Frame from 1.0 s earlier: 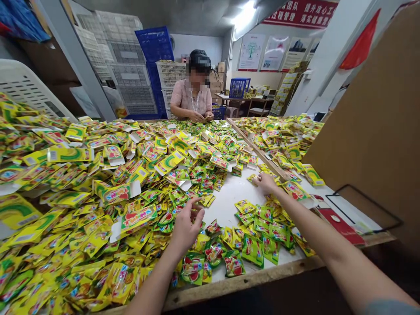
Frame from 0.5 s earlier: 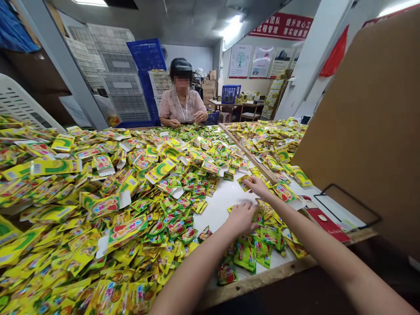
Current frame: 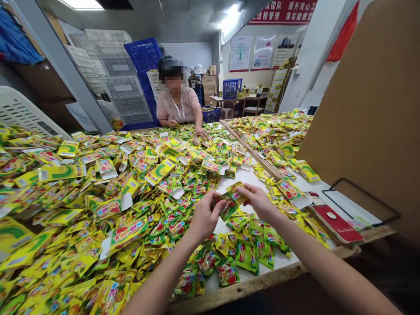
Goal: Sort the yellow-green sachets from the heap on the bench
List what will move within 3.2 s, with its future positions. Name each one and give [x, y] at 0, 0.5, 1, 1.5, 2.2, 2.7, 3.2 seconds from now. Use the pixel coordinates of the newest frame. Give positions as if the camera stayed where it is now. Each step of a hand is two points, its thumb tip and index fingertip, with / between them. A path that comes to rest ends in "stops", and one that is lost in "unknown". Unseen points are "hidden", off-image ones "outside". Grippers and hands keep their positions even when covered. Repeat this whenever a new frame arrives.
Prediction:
small yellow carton with white flap: [127, 233] [112, 244] [188, 219] [197, 213] [195, 225] stops
bunch of yellow-green sachets: [232, 199] [216, 214] [209, 228] [207, 233] [208, 209] [192, 213] [196, 206]
left hand: [223, 199]/[222, 199] [161, 228]/[160, 214] [169, 236]/[187, 224] [203, 220]/[197, 201] [202, 226]/[190, 211] [195, 226]/[188, 212] [198, 227]/[190, 212]
right hand: [236, 188]/[236, 192] [212, 213]/[212, 215] [210, 228]/[206, 228] [204, 245]/[197, 246] [202, 215]/[200, 214] [199, 207]/[189, 201] [191, 205]/[194, 200]

